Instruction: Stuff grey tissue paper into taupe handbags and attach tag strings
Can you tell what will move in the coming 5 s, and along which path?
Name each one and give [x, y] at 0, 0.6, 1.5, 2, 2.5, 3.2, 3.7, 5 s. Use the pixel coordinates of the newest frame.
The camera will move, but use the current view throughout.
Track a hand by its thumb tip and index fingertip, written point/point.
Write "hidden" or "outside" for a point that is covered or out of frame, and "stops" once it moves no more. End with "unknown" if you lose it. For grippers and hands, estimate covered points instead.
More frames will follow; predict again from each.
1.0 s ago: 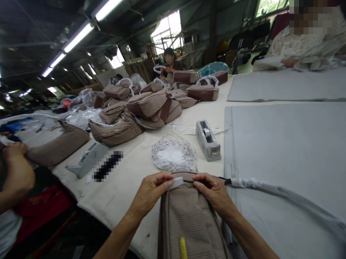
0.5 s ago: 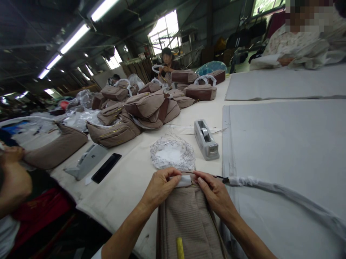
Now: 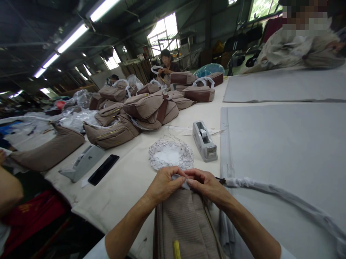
taupe handbag with wrapped strap: [183, 224] [184, 222] [178, 220] [175, 220] [173, 220] [173, 220] [173, 220] [174, 223]
small white paper piece: [183, 181] [186, 177] [179, 173] [173, 178] [174, 175] [172, 175] [171, 177] [170, 183]
left hand: [184, 177]/[186, 180] [188, 173]/[186, 173] [179, 173]/[178, 176] [172, 178]/[173, 178] [174, 173]/[174, 176] [174, 179]/[175, 179] [172, 179]/[175, 177] [177, 187]/[175, 183]
right hand: [189, 179]/[185, 175] [188, 173]/[187, 178] [181, 177]/[183, 182] [181, 180]/[178, 175] [177, 176]/[178, 182] [176, 179]/[179, 183] [179, 183]/[175, 183] [185, 198]/[176, 189]

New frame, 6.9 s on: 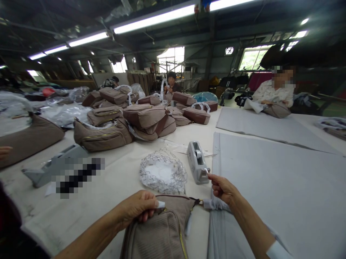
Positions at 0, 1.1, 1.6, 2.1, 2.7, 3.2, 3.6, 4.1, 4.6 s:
taupe handbag with wrapped strap: [158, 235] outside outside outside outside outside outside outside [157, 257]
small white paper piece: [161, 205] [150, 208] [151, 209] [152, 211] [155, 214] [157, 214] [155, 213] [153, 212] [152, 212]
strip of clear tape: [207, 173] [155, 207] [156, 208] [157, 210] [157, 213] hidden hidden hidden hidden
left hand: [163, 202]/[155, 209] [155, 207]/[153, 214] [155, 208]/[154, 216] [155, 213]/[162, 199] [155, 214]/[153, 219] [156, 212]/[154, 220] [157, 211]/[154, 219] [150, 214]/[152, 191] [147, 219]/[151, 200]
right hand: [208, 175]/[211, 178] [153, 204]/[161, 212] [155, 208]/[162, 215] [154, 210]/[161, 219] [154, 218]/[157, 220] [156, 215]/[156, 222] [155, 208]/[156, 228] [153, 219]/[160, 223] [152, 196]/[152, 207]

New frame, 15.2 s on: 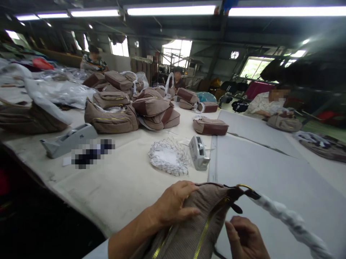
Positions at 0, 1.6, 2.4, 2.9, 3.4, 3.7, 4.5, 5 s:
taupe handbag with wrapped strap: [192, 227] [160, 204] [163, 193] [164, 187] [162, 191] [165, 202] [166, 200] [163, 207]
small white paper piece: hidden hidden hidden [177, 153] [180, 171] [183, 192] [162, 190] [157, 188]
left hand: [197, 214]/[199, 189] [175, 184]/[168, 176] unknown
right hand: [229, 222]/[235, 223] [189, 184]/[180, 174] [168, 152]/[169, 155] [174, 150]/[174, 152] unknown

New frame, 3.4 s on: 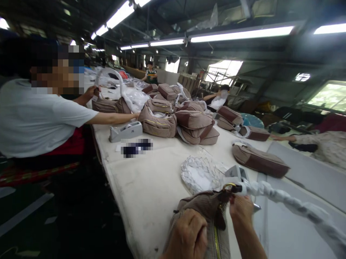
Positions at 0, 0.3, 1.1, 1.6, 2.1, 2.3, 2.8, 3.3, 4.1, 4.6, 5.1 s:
taupe handbag with wrapped strap: [201, 227] [209, 249] [209, 246] [204, 255] [209, 256] [211, 254] outside outside outside outside outside
small white paper piece: [221, 208] [231, 246] [205, 227] [197, 221] [202, 207] [202, 207] [206, 218] [210, 218] [215, 217] [211, 215] [205, 212]
left hand: [202, 227]/[208, 229] [207, 236]/[208, 221] [203, 229]/[203, 245] [196, 222]/[196, 234] [212, 206]/[213, 213] [209, 204]/[209, 212] [215, 210]/[213, 216] [232, 228]/[230, 240] [221, 219]/[216, 224] [215, 218]/[214, 206] [210, 213]/[211, 220]

